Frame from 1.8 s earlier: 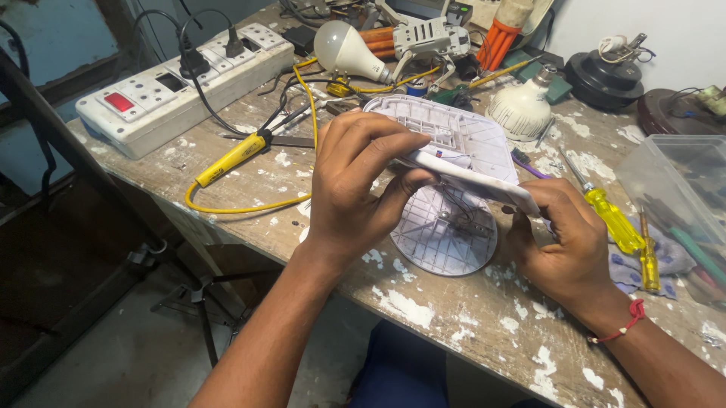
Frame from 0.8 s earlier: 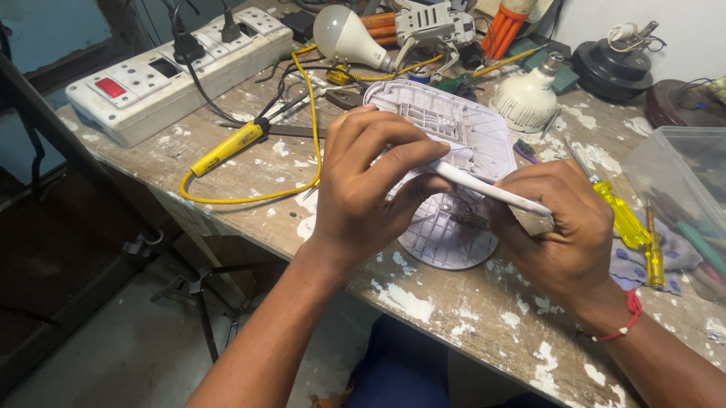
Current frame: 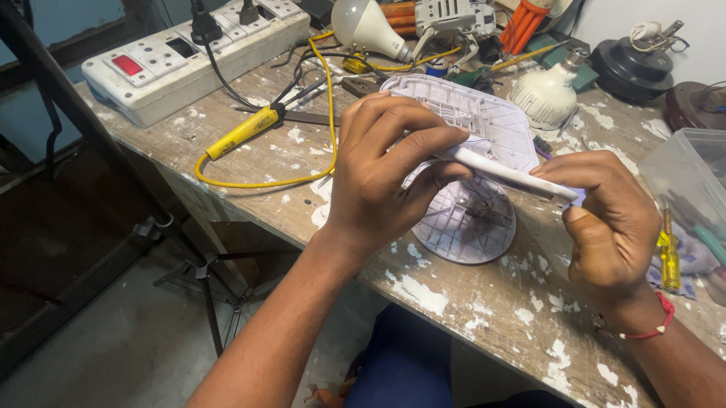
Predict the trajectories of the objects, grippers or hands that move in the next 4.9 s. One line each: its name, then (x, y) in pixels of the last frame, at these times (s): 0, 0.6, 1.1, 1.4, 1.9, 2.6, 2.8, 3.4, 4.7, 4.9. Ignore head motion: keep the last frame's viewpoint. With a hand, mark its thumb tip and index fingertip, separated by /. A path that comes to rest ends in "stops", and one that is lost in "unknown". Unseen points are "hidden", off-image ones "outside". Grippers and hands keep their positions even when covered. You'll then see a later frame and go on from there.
white ribbed back cover of scale: (465, 122) (465, 122) (455, 115) (455, 117) (458, 125) (448, 124) (448, 124) (465, 102) (494, 97) (493, 98)
white front panel with circuit board: (479, 163) (471, 177) (453, 185) (452, 188) (454, 199) (447, 210) (446, 212) (446, 215) (496, 224) (496, 227)
purple dotted cloth: (675, 252) (583, 208) (601, 248) stops
left hand: (471, 172)/(459, 135) (464, 188)/(453, 156) (443, 203)/(436, 171) (444, 206)/(437, 176) (437, 216)/(434, 190) (410, 247)/(424, 232) (407, 251)/(424, 240) (415, 261)/(426, 250) (483, 289)/(482, 273) (497, 287)/(491, 280)
right hand: (577, 214)/(549, 182) (585, 168)/(559, 156) (481, 144)/(471, 133) (480, 151)/(478, 138) (507, 144)/(507, 137) (520, 152)/(515, 156) (516, 147)/(511, 152) (540, 124)/(540, 119) (575, 132)/(574, 122) (576, 137)/(574, 126)

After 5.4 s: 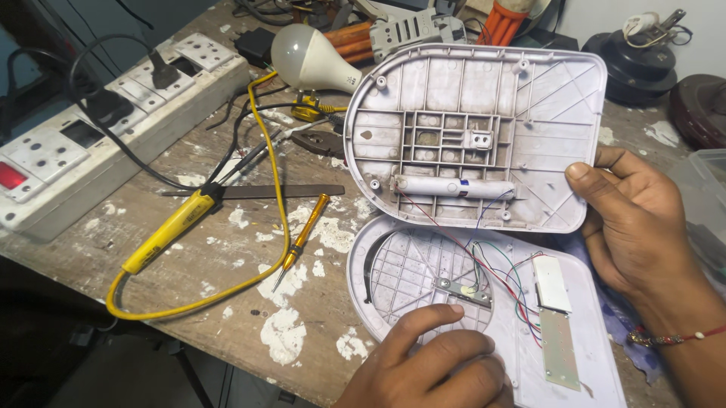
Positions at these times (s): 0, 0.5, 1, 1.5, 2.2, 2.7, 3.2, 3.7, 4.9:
white ribbed back cover of scale: (474, 138) (477, 144) (473, 147) (461, 154) (486, 140) (530, 92) (519, 89) (516, 95) (494, 146)
white front panel with circuit board: (488, 315) (493, 315) (486, 315) (479, 318) (486, 297) (558, 290) (577, 311) (555, 345) (537, 308)
round white ribbed weighing plate: (429, 283) (429, 283) (429, 283) (429, 283) (458, 313) (489, 301) (503, 317) (484, 333) (495, 270)
left hand: (509, 389)/(488, 385) (508, 394)/(507, 380) (506, 389)/(510, 384) (487, 383)/(480, 373) (435, 272)/(433, 266) (478, 251)/(470, 242) (488, 271)/(486, 252) (453, 313)/(470, 294) (428, 317)/(450, 293)
right hand: (578, 171)/(577, 156) (584, 178)/(580, 165) (581, 179)/(576, 168) (569, 182)/(566, 171) (578, 152)/(572, 151) (609, 101)/(568, 103) (636, 116)/(610, 121) (664, 117)/(641, 116) (638, 154)/(613, 151)

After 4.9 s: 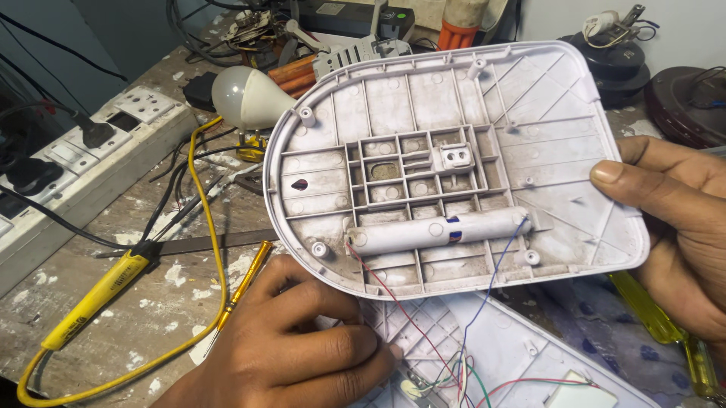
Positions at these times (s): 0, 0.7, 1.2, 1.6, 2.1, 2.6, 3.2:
white ribbed back cover of scale: (454, 170) (466, 176) (469, 177) (464, 182) (455, 191) (437, 193) (438, 181)
white front panel with circuit board: (488, 368) (489, 361) (484, 366) (474, 361) (463, 364) (450, 367) (442, 375)
round white ribbed weighing plate: (417, 338) (416, 341) (412, 346) (403, 346) (394, 365) (391, 362) (386, 346)
left hand: (365, 385)/(387, 356) (371, 381)/(390, 355) (362, 387)/(393, 349) (357, 374)/(387, 340) (360, 356)/(389, 334) (366, 345)/(392, 327) (352, 369)/(379, 338)
right hand: (604, 170)/(579, 166) (607, 176)/(579, 174) (604, 176)/(575, 176) (585, 184)/(563, 185) (566, 190)/(550, 190) (540, 194)/(532, 196) (538, 186)/(533, 188)

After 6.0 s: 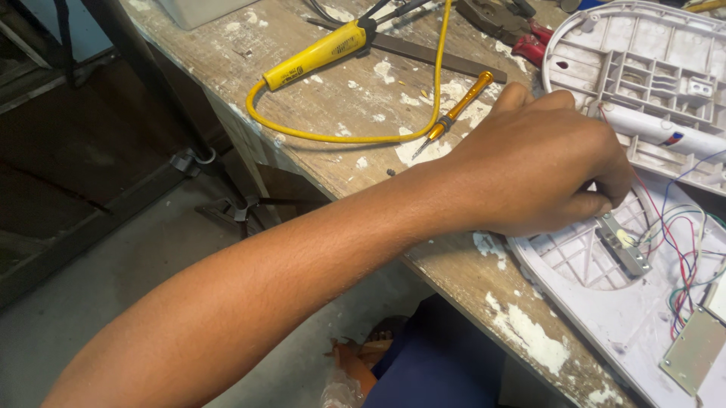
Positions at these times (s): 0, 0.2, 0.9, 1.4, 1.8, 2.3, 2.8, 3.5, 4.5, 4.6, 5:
white ribbed back cover of scale: hidden (667, 93) outside outside (725, 97) (587, 184) (484, 187) (473, 187) (528, 168) (550, 167) (599, 166)
white front panel with circuit board: (652, 283) (646, 287) (617, 262) stops
round white ribbed weighing plate: (590, 240) (582, 239) (604, 197) stops
small white battery cover: hidden hidden hidden hidden hidden (563, 221) (558, 211) (547, 195) (635, 184) (648, 182) (708, 174)
left hand: (596, 209)/(612, 208) (590, 212)/(603, 205) outside outside/(563, 8) outside outside/(530, 28) outside/(538, 36) outside/(533, 27) outside/(580, 11) outside/(603, 12) outside

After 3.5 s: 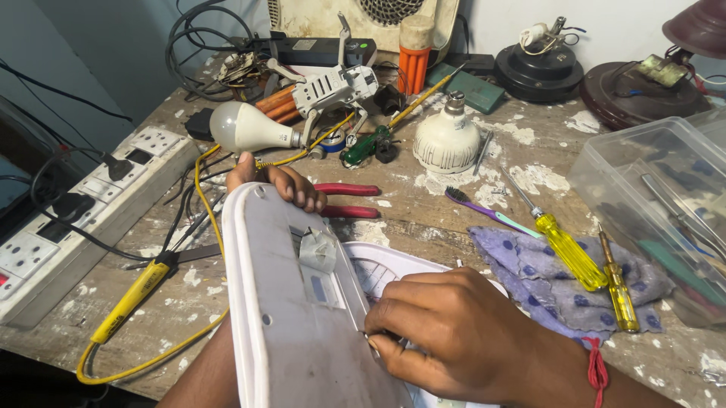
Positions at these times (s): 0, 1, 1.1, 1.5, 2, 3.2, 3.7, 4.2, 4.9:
white ribbed back cover of scale: (306, 312) (331, 282) (334, 281) (337, 282) (336, 290) (322, 301) (316, 304) stops
small white battery cover: (352, 295) (358, 285) (359, 284) (363, 278) (359, 277) (454, 203) (440, 220) stops
left hand: (240, 159)/(282, 198) (257, 132)/(299, 180) (255, 131)/(307, 180) (240, 135)/(321, 142) (283, 168)/(308, 154) (270, 170)/(293, 153) (265, 171)/(290, 151) (270, 169)/(296, 151) (279, 165)/(304, 170)
right hand: (378, 349)/(385, 334) (391, 338)/(396, 318) (392, 334)/(395, 316) (392, 325)/(393, 309) (393, 320)/(394, 303) (502, 187)/(501, 200) (471, 215)/(479, 208) (371, 313)/(362, 265) (373, 320)/(361, 276)

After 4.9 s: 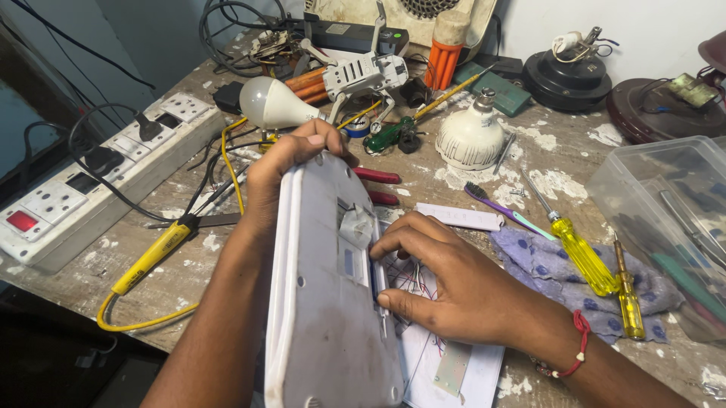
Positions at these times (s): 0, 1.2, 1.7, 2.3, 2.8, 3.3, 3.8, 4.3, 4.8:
white ribbed back cover of scale: (335, 286) (341, 287) (343, 288) (364, 283) (326, 289) (316, 290) (313, 292) (318, 291) (313, 295)
left hand: (310, 142)/(332, 151) (311, 119)/(329, 152) (311, 123)/(335, 150) (305, 127)/(320, 153) (279, 134)/(305, 156) (280, 137)/(309, 155) (282, 139)/(309, 160) (280, 137)/(305, 158) (270, 139)/(303, 159)
right hand: (385, 303)/(376, 260) (387, 310)/(382, 262) (387, 307)/(384, 262) (404, 264)/(392, 228) (394, 260)/(385, 212) (396, 254)/(386, 217) (394, 252)/(386, 222) (399, 242)/(399, 196) (404, 225)/(398, 200)

